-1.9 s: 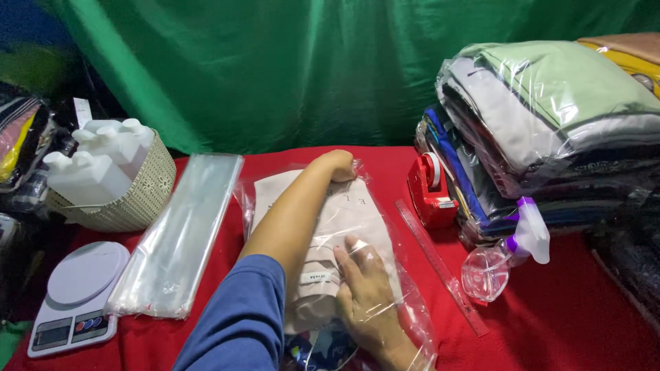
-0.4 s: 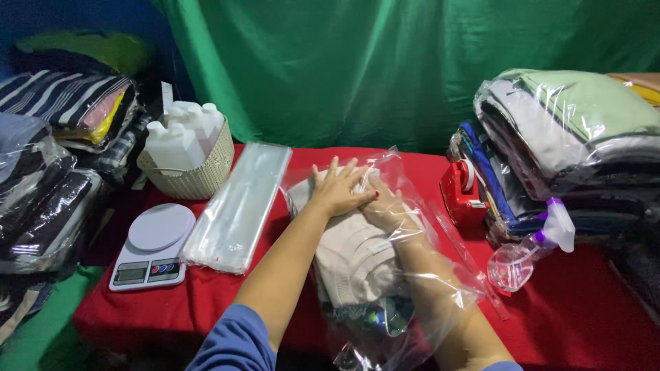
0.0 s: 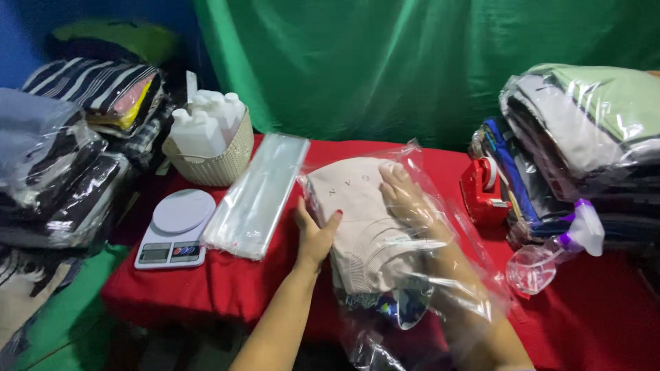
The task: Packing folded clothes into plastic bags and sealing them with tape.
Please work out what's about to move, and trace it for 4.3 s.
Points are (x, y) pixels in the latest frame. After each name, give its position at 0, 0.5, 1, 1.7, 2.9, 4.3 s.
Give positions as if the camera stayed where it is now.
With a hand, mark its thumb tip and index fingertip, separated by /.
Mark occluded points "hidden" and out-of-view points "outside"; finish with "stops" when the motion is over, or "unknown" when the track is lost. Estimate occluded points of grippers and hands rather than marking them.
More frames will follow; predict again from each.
clear plastic bag of folded clothes with beige shirt on top: (376, 247) (387, 249) (390, 238) (380, 222) (359, 227) (365, 213)
left hand: (341, 208)/(301, 189) (353, 216)/(318, 198) (366, 237)/(328, 214) (329, 191)/(296, 189) (303, 249)/(279, 209) (367, 217)/(338, 171)
right hand: (380, 184)/(382, 171) (410, 257)/(399, 228) (382, 251)/(372, 230) (389, 288)/(385, 253) (412, 329)/(429, 333) (401, 136)/(399, 143)

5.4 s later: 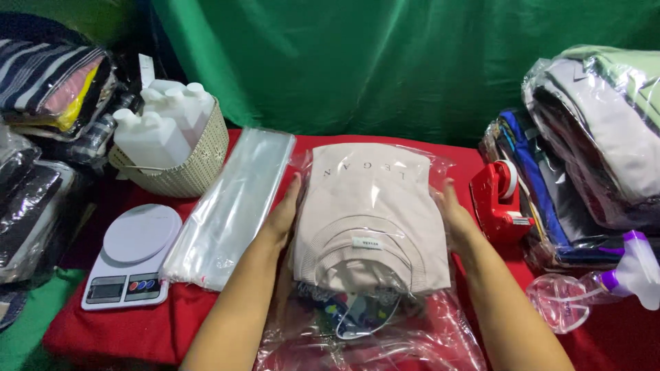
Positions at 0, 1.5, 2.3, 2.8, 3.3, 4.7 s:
clear plastic bag of folded clothes with beige shirt on top: (369, 247) (379, 230) (396, 271) (390, 280) (387, 292) (387, 292)
left hand: (301, 180)/(303, 181) (326, 298)/(300, 259) outside outside outside outside
right hand: (448, 178)/(428, 189) (449, 295)/(457, 235) outside outside outside (473, 347)/(463, 331)

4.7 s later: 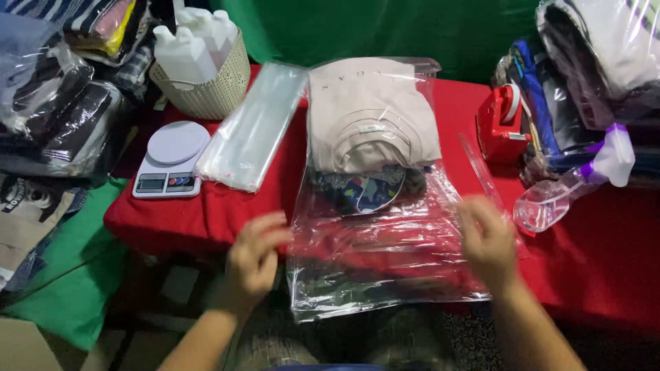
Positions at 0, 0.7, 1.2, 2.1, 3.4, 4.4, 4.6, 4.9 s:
clear plastic bag of folded clothes with beige shirt on top: (373, 170) (379, 163) (379, 153) (375, 166) (387, 166) (376, 153) (379, 155) (379, 143)
left hand: (278, 264)/(299, 248) (414, 196)/(426, 154) (412, 134)/(406, 98) (316, 251)/(286, 217) (359, 284)/(378, 269) (352, 279)/(373, 266) (347, 270)/(369, 261) (355, 229)/(364, 223)
right hand: (450, 220)/(443, 210) (445, 73)/(440, 102) (438, 59)/(441, 55) (399, 190)/(397, 153) (426, 310)/(430, 309) (427, 287)/(423, 258) (428, 283)/(419, 264) (417, 278)/(408, 260)

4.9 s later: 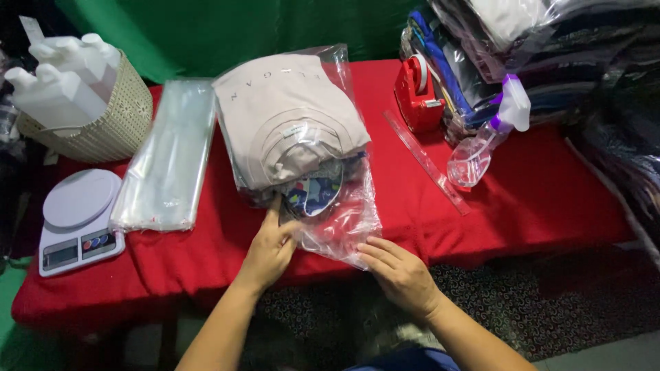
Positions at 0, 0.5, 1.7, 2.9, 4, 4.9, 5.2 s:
clear plastic bag of folded clothes with beige shirt on top: (299, 144) (302, 118) (307, 125) (304, 124) (302, 122) (298, 112) (297, 112)
clear plastic ruler: (426, 162) (426, 162) (414, 156) (354, 225) (341, 212) (329, 194) (328, 191)
left hand: (301, 236)/(309, 227) (295, 212)/(300, 208) (315, 251)/(323, 228) (317, 249)/(322, 245) (301, 221)/(304, 209) (290, 213)/(294, 202) (289, 207)/(287, 200)
right hand: (371, 268)/(358, 252) (375, 208)/(364, 204) (419, 174)/(424, 162) (376, 230)/(372, 219) (378, 190)/(368, 180) (375, 185)/(372, 180) (371, 176)/(369, 170)

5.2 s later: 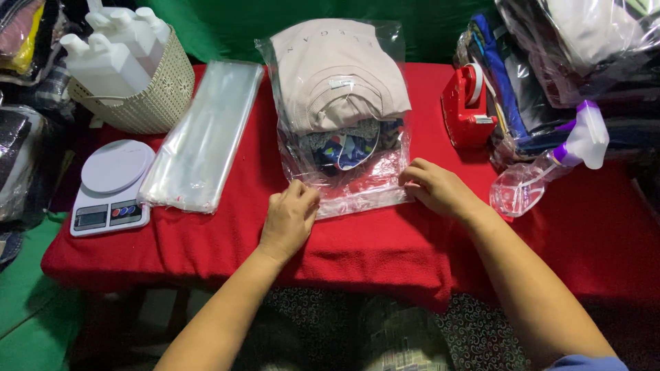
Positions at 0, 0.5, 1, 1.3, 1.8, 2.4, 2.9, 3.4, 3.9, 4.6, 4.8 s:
clear plastic bag of folded clothes with beige shirt on top: (340, 111) (339, 107) (340, 104) (340, 102) (337, 108) (331, 144) (329, 139) (331, 136) (331, 134) (329, 127) (326, 130)
clear plastic ruler: (361, 202) (358, 193) (354, 182) (353, 177) (345, 188) (322, 229) (323, 215) (325, 209) (329, 204) (323, 188) (324, 191)
left hand: (317, 210)/(316, 202) (314, 209)/(314, 196) (306, 187)/(305, 184) (307, 196)/(304, 180) (290, 200)/(290, 196) (262, 225)/(260, 218) (260, 212)/(264, 202) (259, 205)/(259, 196) (259, 212)/(260, 191) (249, 185)/(248, 181) (260, 179)/(260, 171)
right hand: (407, 190)/(406, 183) (409, 194)/(410, 185) (403, 181)/(402, 168) (400, 171)/(404, 165) (401, 186)/(399, 176) (383, 246)/(373, 223) (389, 221)/(378, 207) (400, 217)/(387, 204) (404, 204)/(395, 198) (396, 195)/(393, 188) (388, 198)/(385, 190)

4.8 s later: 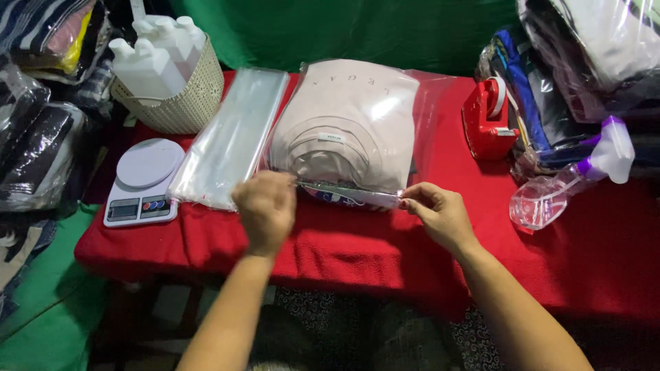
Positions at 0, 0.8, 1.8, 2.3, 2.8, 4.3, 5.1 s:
clear plastic ruler: (342, 193) (341, 192) (346, 195) (387, 203) (391, 199) stops
left hand: (282, 178)/(283, 171) (265, 182)/(261, 179) (263, 179)/(261, 183) (278, 181)/(277, 179) (329, 196)/(344, 154) (322, 198)/(335, 153) (321, 200)/(336, 154)
right hand: (404, 203)/(402, 195) (411, 206)/(405, 197) (417, 210)/(415, 202) (453, 212)/(452, 204) (459, 197)/(459, 171) (469, 158)/(483, 164) (464, 143)/(485, 144)

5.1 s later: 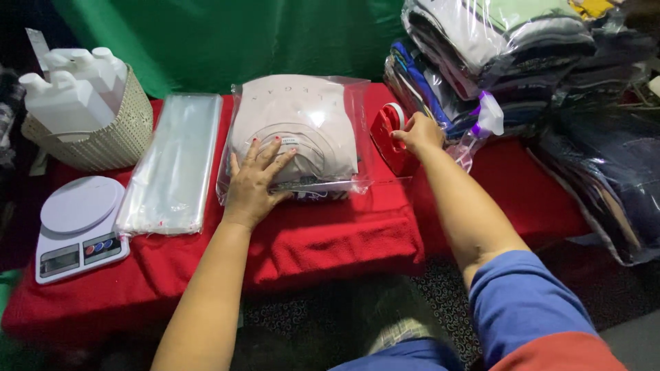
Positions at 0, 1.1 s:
right hand: (393, 134)/(408, 133) (399, 117)/(404, 113)

